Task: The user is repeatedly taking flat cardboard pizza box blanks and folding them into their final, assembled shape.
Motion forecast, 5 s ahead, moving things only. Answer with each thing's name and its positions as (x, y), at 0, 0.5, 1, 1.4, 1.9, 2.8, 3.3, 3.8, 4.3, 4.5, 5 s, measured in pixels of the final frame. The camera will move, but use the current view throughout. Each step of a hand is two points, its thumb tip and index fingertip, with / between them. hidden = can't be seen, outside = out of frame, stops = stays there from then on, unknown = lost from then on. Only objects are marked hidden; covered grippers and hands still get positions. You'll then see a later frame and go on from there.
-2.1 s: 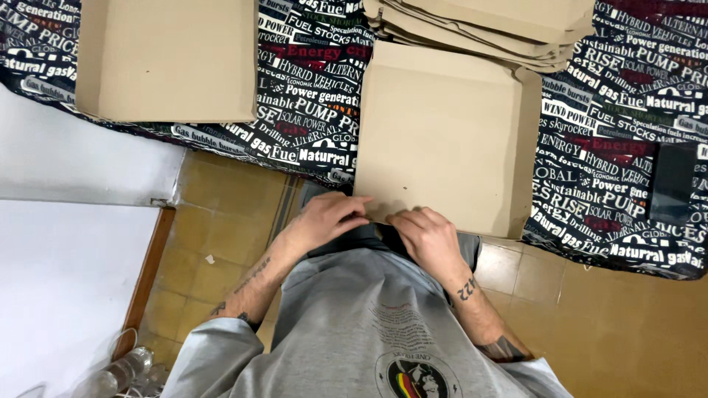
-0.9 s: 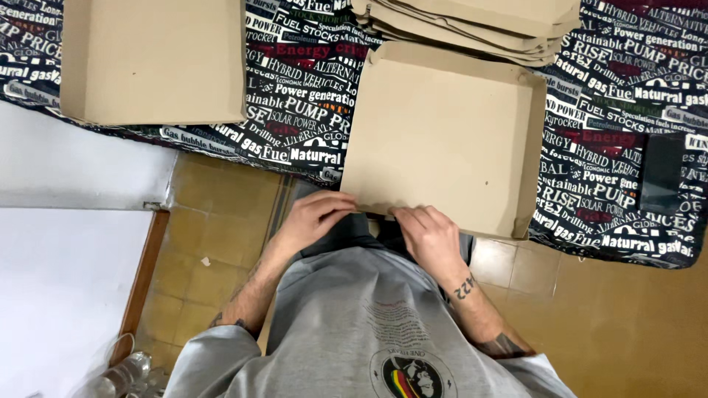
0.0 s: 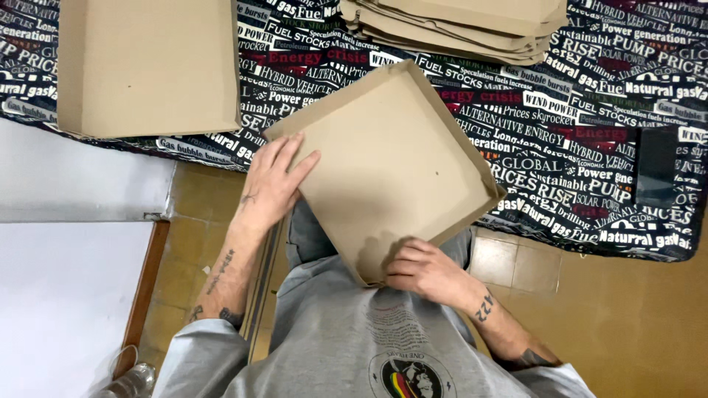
brown cardboard pizza box base: (384, 171) (436, 128) (436, 134) (440, 135) (420, 149) (421, 149) (422, 149) hidden hidden hidden hidden
brown cardboard pizza box lid: (149, 60) (149, 60) (149, 60) (149, 60) (151, 58) (482, 97) (447, 135) (416, 130) (416, 130) (414, 131) (417, 123)
left hand: (297, 182)/(316, 157) (340, 203)/(340, 186) (348, 204)/(347, 203) (363, 212)/(363, 205) (245, 114)/(234, 117) (284, 183)/(293, 174) (351, 210)/(327, 178) (327, 202)/(303, 174) (345, 79)/(332, 82) (352, 47)/(340, 48) (351, 34)/(342, 44)
right hand: (392, 279)/(393, 280) (438, 213)/(437, 192) (406, 212)/(398, 207) (397, 217)/(390, 214) (375, 235)/(373, 226) (553, 230)/(554, 196) (521, 205)/(514, 193) (483, 199)/(490, 189) (501, 111)/(502, 117) (508, 74)/(509, 86) (503, 65)/(496, 80)

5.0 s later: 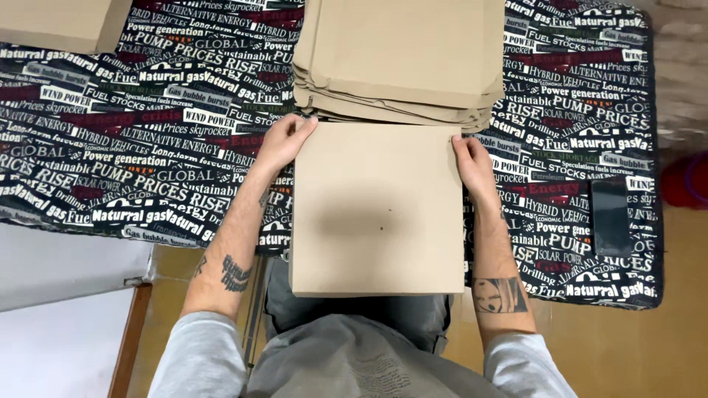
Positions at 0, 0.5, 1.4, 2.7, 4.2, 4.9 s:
brown cardboard pizza box lid: (378, 207) (381, 224) (377, 233) (252, 125) outside outside
brown cardboard pizza box lid: (400, 44) (400, 44) (400, 44) (400, 44) (400, 44) (419, 29)
left hand: (313, 121)/(307, 127) (308, 138)/(291, 158) (300, 150)/(287, 163) (253, 233)/(235, 222) (77, 25)/(81, 13) (432, 115)/(427, 97)
right hand: (458, 138)/(455, 148) (456, 147)/(452, 153) (444, 155)/(444, 151) (382, 113)/(396, 105) (441, 264)/(451, 250) (447, 259)/(457, 246)

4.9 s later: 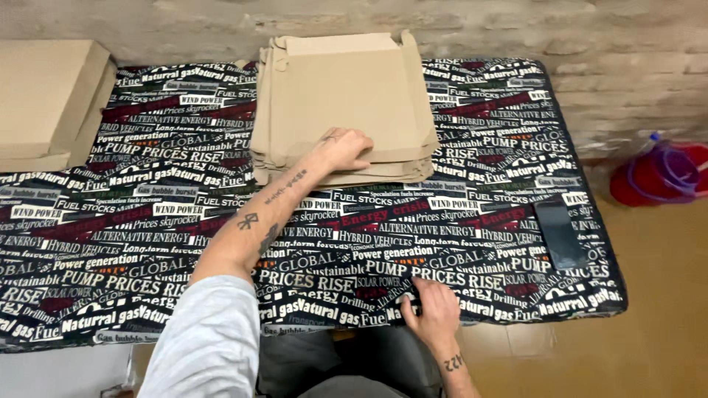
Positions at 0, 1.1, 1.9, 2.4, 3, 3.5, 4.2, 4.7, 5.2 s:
brown cardboard pizza box lid: (348, 99) (367, 221) (369, 218) (368, 225) (341, 261) (359, 267) (351, 294) (300, 305) (362, 269)
left hand: (370, 167)/(363, 153) (305, 344)/(305, 333) (314, 330)/(313, 331) (316, 337)/(315, 329) (279, 358)/(277, 356) (277, 380)/(274, 378) (244, 369)/(270, 355) (209, 362)/(210, 348) (288, 378)/(281, 362)
right hand: (408, 294)/(414, 280) (358, 316)/(355, 312) (358, 313)/(343, 309) (352, 324)/(339, 326) (419, 319)/(408, 319) (346, 365)/(334, 361) outside outside (322, 387)/(318, 364)

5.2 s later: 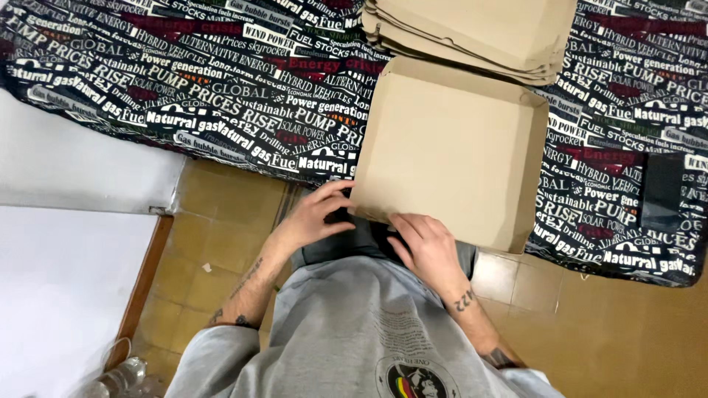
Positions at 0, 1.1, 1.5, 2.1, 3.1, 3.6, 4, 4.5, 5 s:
brown cardboard pizza box lid: (449, 153) (438, 153) (453, 158) (455, 157) (396, 149) (243, 101) (204, 68) stops
brown cardboard pizza box base: (470, 27) (470, 27) (470, 27) (470, 27) (470, 27) (470, 27) (470, 27) (470, 27) outside
left hand: (354, 222)/(353, 206) (348, 211)/(345, 205) (355, 215)/(357, 213) (363, 206)/(363, 205) (296, 197)/(297, 196) (166, 159)/(166, 158) (132, 127)/(129, 114) (418, 33)/(421, 13) (536, 71)/(526, 67)
right hand: (387, 239)/(389, 218) (407, 247)/(412, 220) (410, 231)/(402, 226) (411, 226)/(403, 223) (449, 240)/(451, 222) (493, 207)/(499, 189) (500, 201)/(502, 192) (504, 195)/(504, 187) (508, 195)/(509, 188)

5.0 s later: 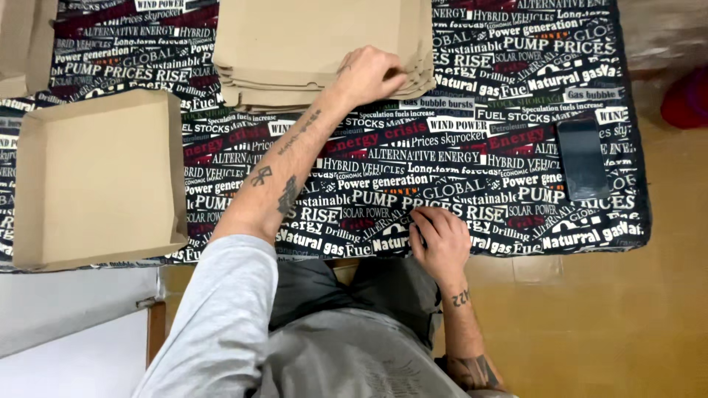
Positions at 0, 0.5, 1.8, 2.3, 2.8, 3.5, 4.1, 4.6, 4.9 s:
brown cardboard pizza box base: (323, 33) (341, 64) (338, 149) (333, 205) (341, 206) (342, 223) (321, 204) (342, 199) (343, 194)
left hand: (407, 86)/(398, 84) (350, 164)/(355, 159) (314, 273)/(308, 256) (235, 290)/(236, 282) (272, 306)/(271, 305) (258, 297)/(266, 270) (248, 292)/(249, 288) (270, 301)/(270, 302) (272, 294)/(272, 293)
right hand: (414, 223)/(412, 215) (409, 229)/(412, 212) (333, 254)/(325, 251) (422, 258)/(414, 263) (325, 297)/(319, 293) (326, 325)/(323, 323) (413, 256)/(403, 253) (341, 284)/(330, 276) (341, 280)/(332, 272)

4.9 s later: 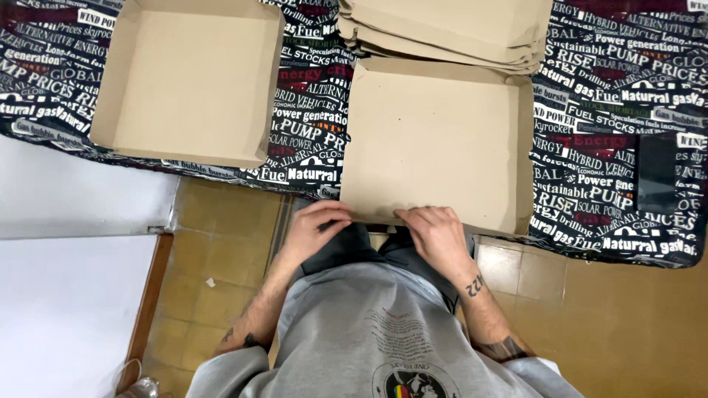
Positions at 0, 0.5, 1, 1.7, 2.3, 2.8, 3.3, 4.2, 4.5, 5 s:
brown cardboard pizza box lid: (188, 82) (188, 82) (188, 82) (188, 82) (186, 78) (195, 67) (252, 73) (417, 150) (403, 154) (398, 158)
brown cardboard pizza box base: (438, 147) (443, 148) (406, 167) (442, 158) (415, 158) (409, 161) (433, 194) hidden hidden hidden
left hand: (348, 224)/(349, 223) (351, 217)/(362, 208) (309, 207)/(313, 184) (344, 220)/(343, 218) (288, 148)/(254, 128) (246, 140)/(232, 156) (112, 241)/(135, 220) (334, 205)/(303, 188) (316, 201)/(291, 188) (279, 197)/(294, 188)
right hand: (409, 230)/(401, 221) (406, 235)/(393, 232) (460, 242)/(456, 247) (403, 234)/(395, 228) (376, 244)/(364, 240) (368, 246)/(358, 238) (469, 225)/(471, 181) (477, 246)/(478, 240) (449, 244)/(466, 234) (464, 238)/(463, 230)

